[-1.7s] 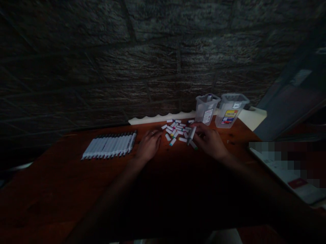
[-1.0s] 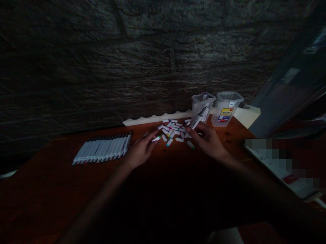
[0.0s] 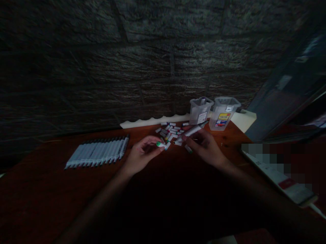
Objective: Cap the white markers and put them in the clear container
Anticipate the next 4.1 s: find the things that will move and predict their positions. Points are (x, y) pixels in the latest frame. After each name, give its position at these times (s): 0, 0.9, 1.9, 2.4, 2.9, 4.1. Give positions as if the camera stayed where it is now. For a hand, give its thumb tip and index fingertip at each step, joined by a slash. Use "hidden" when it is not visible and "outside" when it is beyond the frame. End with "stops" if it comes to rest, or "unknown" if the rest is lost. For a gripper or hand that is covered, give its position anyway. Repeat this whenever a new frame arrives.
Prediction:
white dual-tip marker: (194, 130) (172, 157) (170, 153) (158, 133) (166, 141) (166, 149)
white cap with green end: (159, 144) (162, 143) (157, 152) (143, 139) (148, 144) (152, 152)
white cap with green end: (188, 149) hidden hidden (188, 146) (188, 136) (179, 146)
left hand: (164, 148)/(162, 143) (163, 147)/(163, 139) (166, 157)/(169, 152) (153, 138)/(153, 134) (158, 145)/(158, 140) (164, 154)/(164, 154)
right hand: (183, 138)/(183, 132) (175, 168)/(167, 163) (179, 155)/(177, 151) (187, 149)/(188, 150) (189, 139)/(185, 135) (184, 147)/(181, 143)

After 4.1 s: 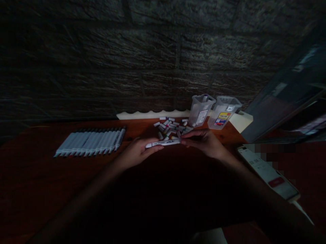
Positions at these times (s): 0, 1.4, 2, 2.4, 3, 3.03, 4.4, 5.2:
white dual-tip marker: (164, 143) (181, 150) (196, 139) (196, 143) (197, 143) (197, 143) (173, 140) (169, 132)
white cap with green end: (149, 145) (172, 136) (202, 127) (200, 134) (203, 133) (202, 133) (163, 134) (152, 129)
white cap with green end: (178, 141) (189, 165) (189, 154) (189, 154) (190, 153) (190, 153) hidden (184, 136)
left hand: (161, 148)/(162, 148) (150, 132)/(165, 138) (163, 143)/(169, 144) (164, 144)/(169, 145) (164, 144)/(170, 146) (165, 144)/(170, 146) (157, 137)/(160, 131) (149, 130)/(150, 123)
right hand: (182, 143)/(180, 139) (176, 138)/(173, 152) (209, 118)/(201, 143) (202, 123)/(200, 143) (210, 116)/(200, 138) (210, 116)/(200, 138) (176, 148)/(170, 140) (180, 140)/(178, 132)

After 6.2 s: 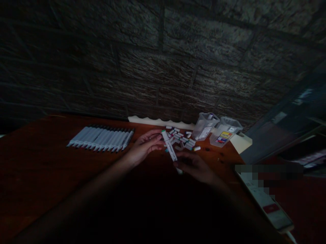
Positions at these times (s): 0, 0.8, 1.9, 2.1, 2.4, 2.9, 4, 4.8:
white dual-tip marker: (171, 150) hidden (200, 125) (200, 125) (200, 125) (200, 125) hidden hidden
white cap with green end: (165, 136) hidden (205, 116) (205, 116) (205, 116) (205, 116) hidden hidden

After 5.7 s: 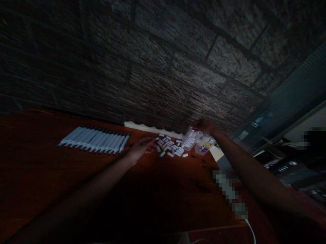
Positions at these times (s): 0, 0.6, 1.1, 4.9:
right hand: (193, 128)/(192, 129) (201, 133)/(197, 133) (195, 132)/(194, 130) (210, 141)/(210, 138)

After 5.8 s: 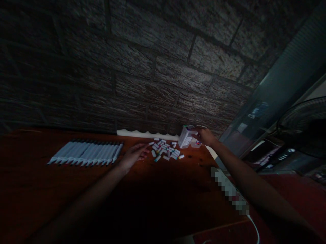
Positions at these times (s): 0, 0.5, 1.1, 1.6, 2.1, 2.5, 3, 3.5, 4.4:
white dual-tip marker: (118, 153) (118, 153) (118, 153) (127, 153) (135, 152) (152, 149) (152, 150) (145, 146) (140, 145)
left hand: (149, 147)/(149, 147) (149, 147)/(149, 147) (148, 147)/(149, 147) (128, 147)/(124, 148) (136, 153)/(135, 153) (151, 151)/(150, 145) (149, 151)/(148, 146) (143, 144)/(142, 142) (138, 139)/(142, 138)
right hand: (193, 135)/(191, 131) (191, 134)/(191, 131) (189, 139)/(188, 138) (178, 152)/(176, 153) (168, 161)/(165, 157) (168, 162)/(164, 158) (170, 161)/(166, 159) stops

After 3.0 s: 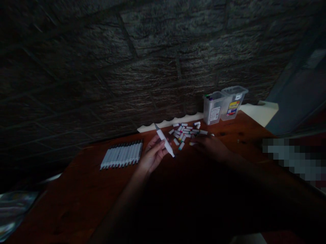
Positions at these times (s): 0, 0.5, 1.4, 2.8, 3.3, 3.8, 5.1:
white dual-tip marker: (165, 142) (156, 140) (148, 141) (154, 138) (151, 141) (151, 142) (166, 144)
left hand: (165, 143)/(163, 138) (156, 137)/(154, 135) (147, 135)/(152, 132) (153, 137)/(149, 134) (149, 141)/(147, 138) (149, 141)/(146, 137) (167, 145)/(166, 140)
right hand: (195, 145)/(190, 143) (194, 146)/(191, 146) (194, 145)/(191, 145) (200, 138)/(200, 138) (201, 141)/(200, 142) (201, 141)/(200, 142) (201, 138)/(201, 140)

